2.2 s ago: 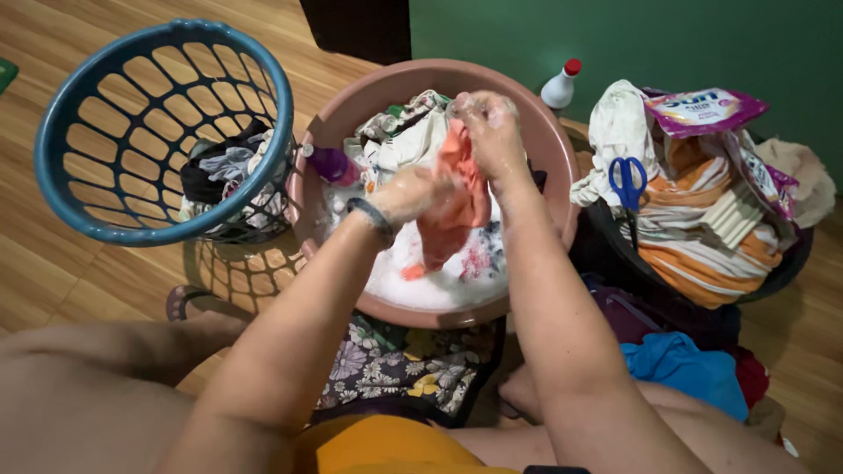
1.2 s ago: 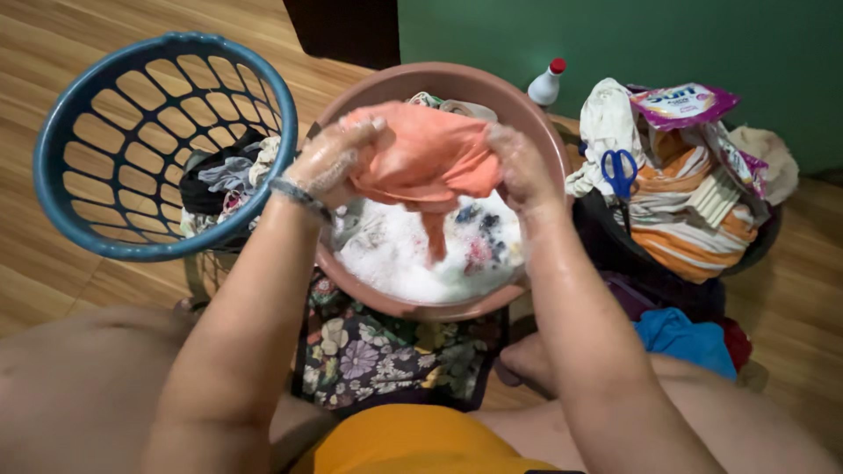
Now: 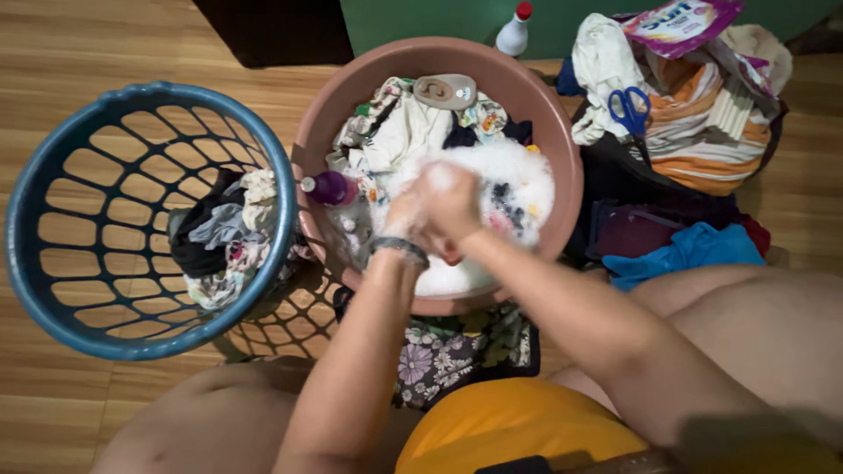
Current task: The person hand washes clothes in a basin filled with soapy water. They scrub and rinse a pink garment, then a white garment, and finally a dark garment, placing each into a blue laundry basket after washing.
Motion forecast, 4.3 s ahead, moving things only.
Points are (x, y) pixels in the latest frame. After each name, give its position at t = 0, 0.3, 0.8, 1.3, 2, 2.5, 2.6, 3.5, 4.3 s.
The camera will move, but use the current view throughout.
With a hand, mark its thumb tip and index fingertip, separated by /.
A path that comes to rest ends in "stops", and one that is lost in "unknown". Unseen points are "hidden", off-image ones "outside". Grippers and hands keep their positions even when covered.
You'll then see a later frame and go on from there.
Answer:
coral pink garment: (443, 240) (445, 212) (473, 181) (439, 186) (441, 193) (426, 165) (447, 153) (422, 181) (441, 199)
left hand: (420, 177)/(428, 182) (428, 177)/(449, 183) (445, 164)/(459, 158) (397, 135)/(409, 132) (406, 156)/(417, 162) (357, 122)/(376, 126) (399, 132)/(432, 135) (385, 119)/(395, 117) (408, 164)/(421, 156)
right hand: (406, 191)/(411, 194) (443, 162)/(450, 168) (512, 110)/(465, 139) (484, 171)/(472, 143) (395, 185)/(402, 178) (486, 118)/(463, 122) (465, 104)/(444, 104) (427, 168)/(444, 158) (371, 196)/(383, 193)

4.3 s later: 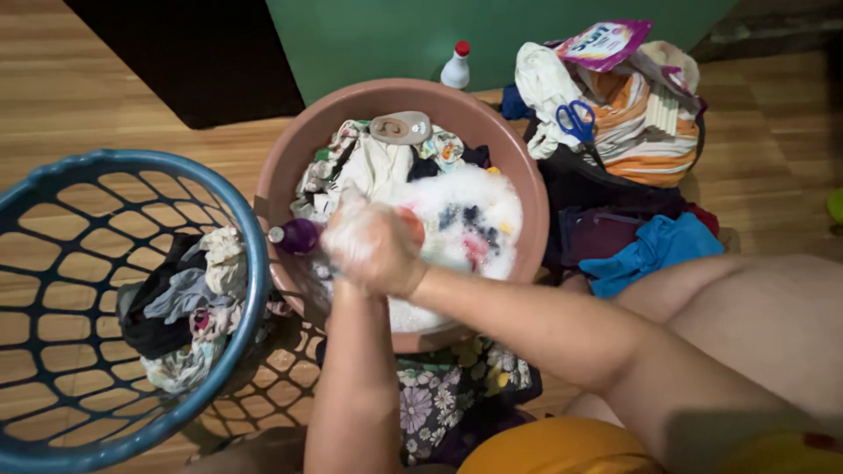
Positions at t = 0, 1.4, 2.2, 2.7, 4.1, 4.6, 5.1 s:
coral pink garment: (403, 229) (367, 225) (402, 209) (398, 241) (394, 226) (333, 220) (376, 212)
left hand: (366, 199)/(377, 189) (371, 203)/(382, 205) (378, 202)/(396, 203) (370, 192)/(389, 203) (328, 171)/(355, 179) (322, 204)/(338, 184) (356, 186)/(379, 203)
right hand: (333, 236)/(344, 231) (368, 219)/(374, 203) (403, 160)/(393, 162) (392, 196)/(395, 203) (408, 200)/(414, 194) (301, 208)/(320, 178) (351, 131)/(370, 130)

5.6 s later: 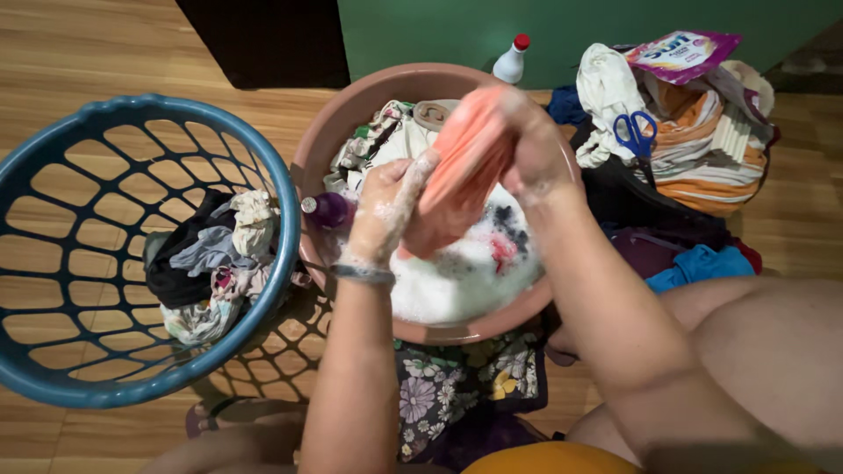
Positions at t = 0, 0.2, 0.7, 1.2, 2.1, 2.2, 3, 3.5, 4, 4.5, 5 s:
coral pink garment: (458, 171) (442, 228) (448, 211) (421, 193) (455, 201) (459, 202) (452, 215) (461, 214) (453, 210) (439, 212) (446, 221)
left hand: (432, 163)/(433, 184) (423, 174)/(430, 173) (437, 200)/(450, 197) (359, 158)/(378, 149) (422, 185)/(433, 185) (434, 177)/(443, 179) (418, 192)/(435, 196) (434, 210)/(441, 208) (432, 216)/(418, 207) (415, 192)/(424, 173) (417, 204)/(428, 190)
right hand: (505, 98)/(477, 103) (425, 159)/(410, 158) (418, 116)/(433, 113) (462, 199)/(469, 189) (438, 204)/(435, 192) (461, 173)/(456, 165) (463, 163)/(435, 168) (476, 156)/(456, 166) (470, 163)/(454, 164) (459, 203)/(470, 203) (463, 169)/(436, 179)

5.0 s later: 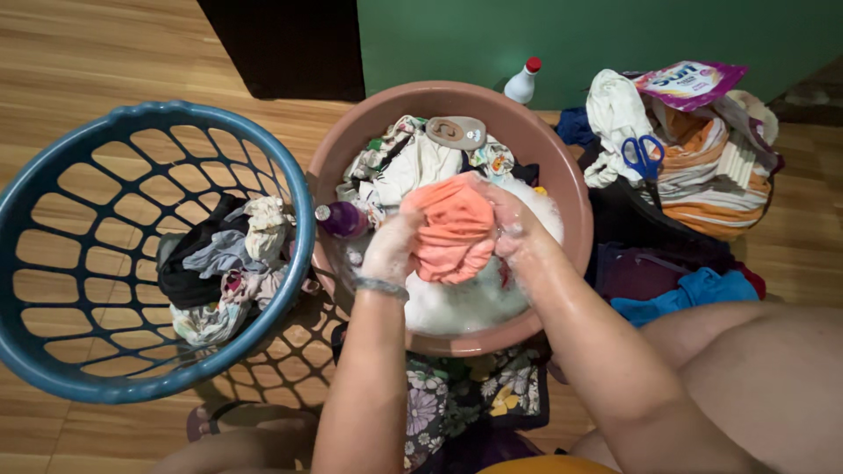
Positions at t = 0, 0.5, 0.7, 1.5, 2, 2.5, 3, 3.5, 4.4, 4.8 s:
coral pink garment: (452, 230) (442, 219) (436, 221) (458, 222) (432, 247) (453, 205) (488, 194) (475, 182) (467, 221) (472, 208)
left hand: (425, 213)/(435, 200) (404, 190)/(438, 183) (413, 194)/(421, 187) (440, 186)/(458, 202) (433, 208)/(446, 213) (406, 165)/(452, 161) (469, 233)/(454, 232) (441, 178)/(443, 184) (428, 177)/(471, 188) (474, 231)/(483, 193)
right hand: (471, 181)/(444, 190) (458, 202)/(448, 198) (470, 197)/(456, 203) (482, 169)/(475, 180) (429, 208)/(430, 203) (494, 165)/(488, 167) (530, 126)/(523, 126) (516, 134)/(497, 140) (478, 157)/(469, 175) (551, 139)/(536, 157)

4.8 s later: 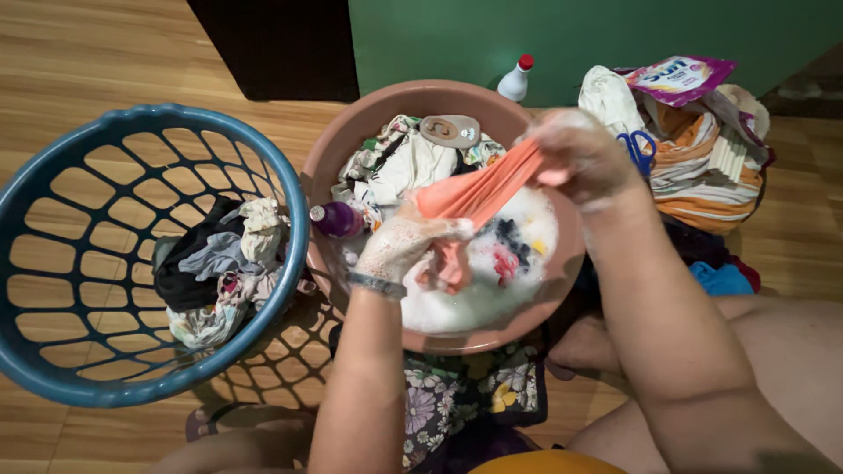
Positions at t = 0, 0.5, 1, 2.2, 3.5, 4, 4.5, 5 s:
coral pink garment: (468, 204) (436, 228) (462, 258) (492, 200) (424, 241) (413, 257) (422, 270) (416, 269)
left hand: (470, 226)/(479, 189) (433, 209)/(448, 204) (448, 199)/(461, 204) (345, 179)/(448, 170) (394, 217)/(391, 224) (413, 289)/(396, 262) (418, 296)/(415, 297) (420, 314)/(416, 313)
right hand: (546, 133)/(531, 152) (411, 241)/(416, 236) (462, 182)/(464, 177) (588, 138)/(550, 137) (478, 215)/(489, 210) (442, 303)/(441, 284) (439, 306)/(437, 298) (451, 288)/(448, 281)

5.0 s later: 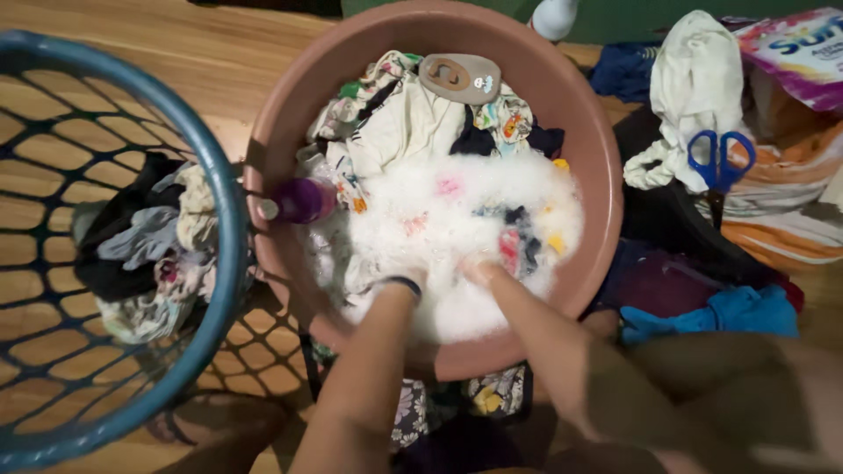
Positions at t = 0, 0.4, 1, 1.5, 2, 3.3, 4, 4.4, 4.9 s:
coral pink garment: (416, 229) (422, 222) (446, 194) (440, 209) (443, 215) (493, 219) (554, 223) (463, 273) (508, 259)
left hand: (416, 277)/(412, 274) (462, 247)/(464, 244) (341, 146)/(418, 162) (410, 192)/(439, 187) (426, 180)/(460, 193) (486, 189)/(499, 207) (464, 207)/(445, 223) (463, 210)/(476, 219) (524, 254)/(532, 256)
right hand: (453, 257)/(450, 246) (452, 216)/(439, 196) (512, 165)/(504, 122) (433, 171)/(447, 154) (469, 144)/(465, 143) (523, 155)/(482, 153) (713, 158)/(663, 149) (449, 209)/(449, 220) (506, 111)/(507, 145)

